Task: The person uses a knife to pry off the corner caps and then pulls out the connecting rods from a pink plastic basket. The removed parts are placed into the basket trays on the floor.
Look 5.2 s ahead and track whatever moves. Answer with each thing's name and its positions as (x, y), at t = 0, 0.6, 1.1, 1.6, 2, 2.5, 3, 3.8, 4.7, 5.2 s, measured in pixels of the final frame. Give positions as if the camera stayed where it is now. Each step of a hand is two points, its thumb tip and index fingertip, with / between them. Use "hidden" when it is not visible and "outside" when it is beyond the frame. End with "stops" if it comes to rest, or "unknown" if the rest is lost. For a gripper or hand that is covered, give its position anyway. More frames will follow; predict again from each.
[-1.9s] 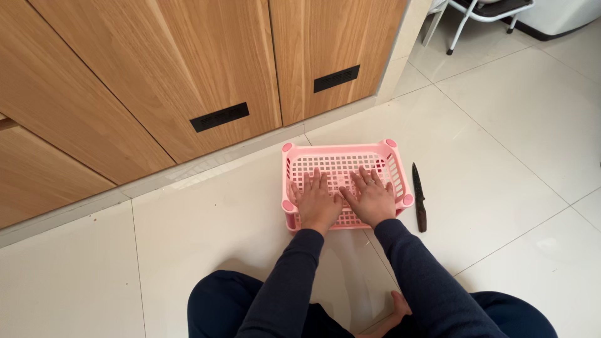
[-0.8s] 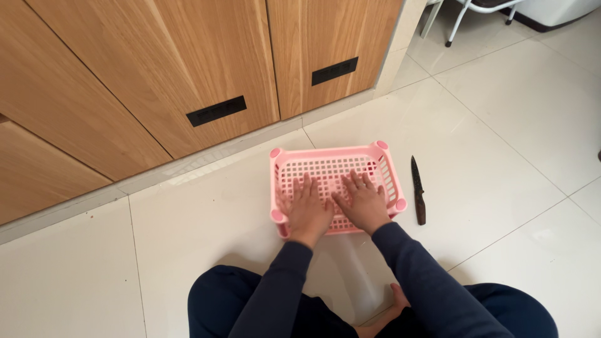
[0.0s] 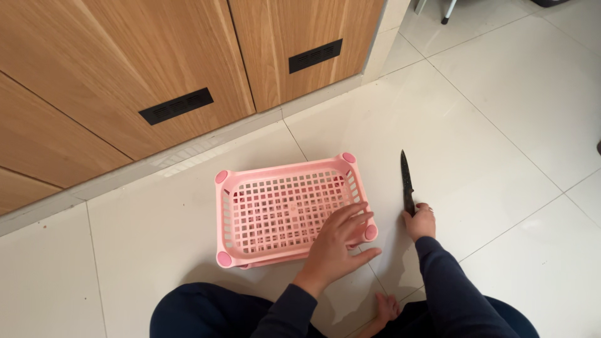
pink two-tier plastic basket: (292, 211) (289, 208) (289, 206) (290, 208) (261, 203) (251, 198) stops
black knife: (408, 186) (415, 190) (438, 239) (442, 244) (400, 246) (375, 252) (391, 231) (347, 241) (367, 227) (368, 229)
small red corner cap: (371, 232) (368, 217) (371, 215) (371, 217) (341, 209) (327, 206) (325, 206) (323, 202) (325, 201) (309, 237)
small red corner cap: (224, 258) (229, 250) (232, 248) (233, 251) (203, 249) (185, 244) stops
small red corner cap: (222, 177) (220, 176) (219, 175) (219, 178) (189, 175) (175, 170) (175, 174) stops
small red corner cap: (348, 158) (342, 152) (342, 150) (342, 152) (313, 147) (301, 142) (299, 144) (296, 140) stops
left hand: (378, 248)/(369, 212) (370, 230)/(352, 198) (372, 229)/(353, 197) (369, 231)/(362, 211) (341, 221)/(338, 204) (323, 217)/(318, 198) (323, 218)/(318, 199) (322, 214)/(315, 194) (326, 202)/(320, 199) (305, 257)/(297, 252)
right hand: (403, 210)/(420, 201) (437, 202)/(430, 207) (457, 247)/(457, 257) (446, 242)/(459, 261) (407, 247)/(410, 259) (377, 252)/(376, 262) (397, 234)/(399, 243) (349, 239)/(348, 249) (369, 228)/(366, 237) (370, 228)/(367, 237)

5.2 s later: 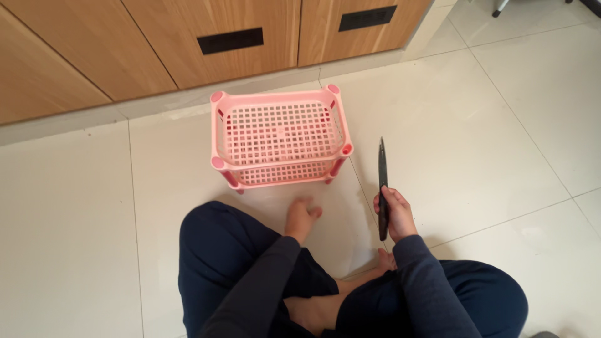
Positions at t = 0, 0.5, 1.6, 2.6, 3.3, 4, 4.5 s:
pink two-tier plastic basket: (280, 135) (283, 135) (311, 117) (307, 119) (307, 114) (302, 112) (301, 115)
black knife: (383, 186) (375, 188) (419, 187) (413, 189) (384, 193) (383, 188) (394, 181)
small red corner cap: (330, 180) (311, 206) stops
small red corner cap: (218, 162) (223, 162) (364, 153) (361, 154) (359, 150) (357, 143) (333, 210)
small red corner cap: (217, 96) (218, 97) (292, 166) (289, 171) (285, 168) (278, 165) (281, 164)
small red corner cap: (333, 88) (333, 89) (269, 66) (266, 71) (263, 68) (258, 69) (257, 70)
left hand: (318, 204)/(312, 198) (227, 142)/(216, 149) (351, 163)/(351, 158) (350, 164)/(349, 167) (356, 163)/(348, 160) (356, 146)/(353, 142) (338, 212)/(333, 208)
right hand: (384, 187)/(380, 195) (377, 188)/(373, 194) (424, 190)/(429, 205) (417, 193)/(418, 204) (384, 194)/(384, 204) (382, 186)/(383, 197) (394, 180)/(392, 189)

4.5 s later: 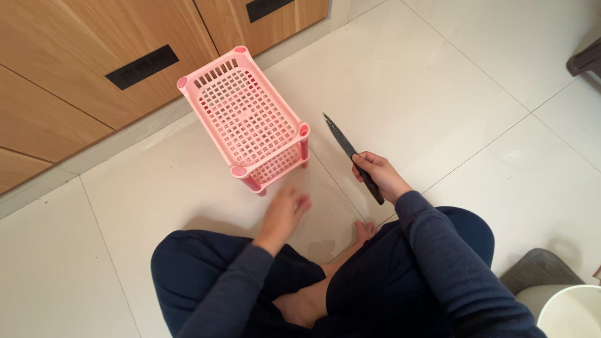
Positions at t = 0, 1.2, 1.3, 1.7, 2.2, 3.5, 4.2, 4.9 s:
pink two-tier plastic basket: (244, 116) (261, 114) (264, 120) (263, 147) (263, 146) (235, 136) stops
black knife: (354, 157) (366, 163) (378, 161) (401, 168) (398, 159) (338, 168) (358, 153) (366, 158)
small red corner cap: (302, 202) (291, 215) stops
small red corner cap: (239, 171) (311, 155) (318, 154) (333, 149) (333, 148) (301, 133) (297, 180) (282, 198)
small red corner cap: (182, 83) (189, 105) (193, 130) (210, 192) (209, 192) (177, 176) (178, 174) (191, 175)
left hand: (308, 202)/(302, 199) (302, 165)/(292, 155) (326, 162)/(311, 157) (340, 159)/(326, 150) (337, 157)/(326, 145) (307, 139)/(300, 130) (297, 181)/(296, 171) (196, 181)/(178, 156)
right hand: (354, 156)/(354, 166) (374, 167)/(379, 178) (384, 164)/(387, 175) (405, 166)/(422, 186) (402, 157)/(418, 175) (340, 164)/(338, 175) (362, 151)/(358, 163) (370, 156)/(366, 167)

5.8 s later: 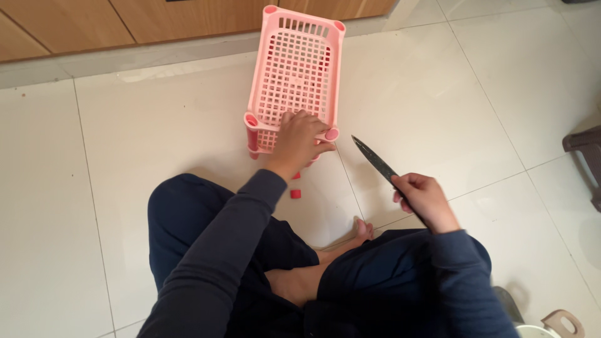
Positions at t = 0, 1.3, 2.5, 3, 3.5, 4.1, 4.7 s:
pink two-tier plastic basket: (295, 83) (299, 89) (289, 83) (289, 82) (289, 82) (299, 83) (322, 103)
black knife: (390, 176) (397, 149) (386, 158) (377, 168) (377, 182) (384, 181) (384, 181)
small red corner cap: (332, 134) (353, 131) (351, 122) (342, 170) (287, 191) (278, 189) (278, 189)
short red rod: (254, 154) (271, 170) hidden (267, 163) (267, 163) (268, 166) (269, 169)
left hand: (333, 148)/(329, 132) (353, 144)/(344, 137) (350, 127)/(343, 125) (340, 171)/(332, 169) (288, 188)/(286, 185) (276, 140)/(275, 135) (277, 89)/(292, 103)
right hand: (395, 178)/(393, 190) (416, 158)/(421, 171) (368, 165)/(365, 173) (364, 176)/(371, 175) (371, 184)/(386, 170) (341, 143)/(348, 130) (383, 110)/(354, 119)

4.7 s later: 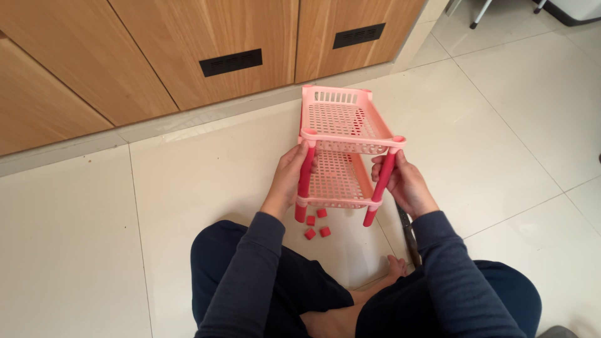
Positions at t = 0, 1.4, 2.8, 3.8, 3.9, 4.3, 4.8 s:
short red rod: (300, 213) (310, 215) (247, 152) (309, 157) (322, 159) (356, 189) (355, 197)
short red rod: hidden hidden (309, 65) (333, 74) (348, 68) (393, 104) (396, 112)
left hand: (303, 142)/(317, 152) (305, 133)/(322, 145) (358, 149)/(347, 163) (321, 144)/(317, 143) (336, 156)/(331, 153) (369, 192)/(361, 184) (295, 183)/(282, 173)
right hand: (401, 150)/(375, 161) (411, 133)/(390, 147) (373, 200)/(386, 149) (363, 191)/(374, 183) (365, 193)/(375, 186) (374, 185)/(370, 185) (345, 203)/(348, 196)

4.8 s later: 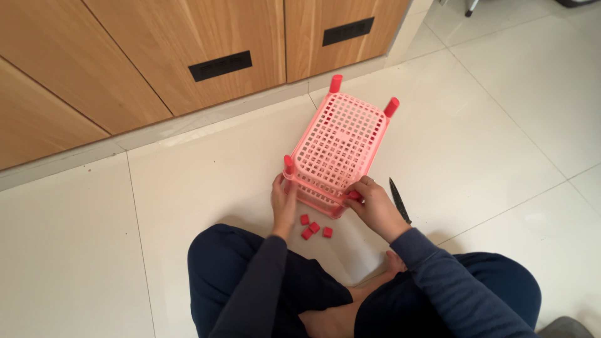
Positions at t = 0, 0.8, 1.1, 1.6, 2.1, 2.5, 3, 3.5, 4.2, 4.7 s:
pink two-tier plastic basket: (338, 150) (325, 145) (320, 140) (299, 136) (314, 142) (294, 151) (290, 150) (288, 149) (280, 161) (235, 150)
short red rod: (354, 195) (334, 195) (326, 194) (351, 224) (331, 208) (330, 202) stops
short red rod: (392, 107) (387, 117) (386, 122) (360, 111) (381, 144) (359, 164) (354, 167) (350, 170) (347, 166) (353, 209)
left hand: (293, 183)/(280, 174) (322, 201)/(316, 178) (343, 176)/(320, 177) (313, 162)/(295, 165) (302, 182)/(293, 170) (289, 181)/(277, 167) (356, 145)/(338, 165) (352, 147)/(330, 163) (347, 145)/(336, 153) (303, 131)/(292, 142)
right hand: (343, 203)/(346, 195) (341, 207)/(339, 196) (314, 195)/(319, 202) (338, 219)/(340, 231) (342, 222)/(340, 209) (380, 174)/(366, 180) (357, 153)/(350, 167) (352, 157)/(348, 173) (342, 172)/(349, 171) (350, 217)/(355, 212)

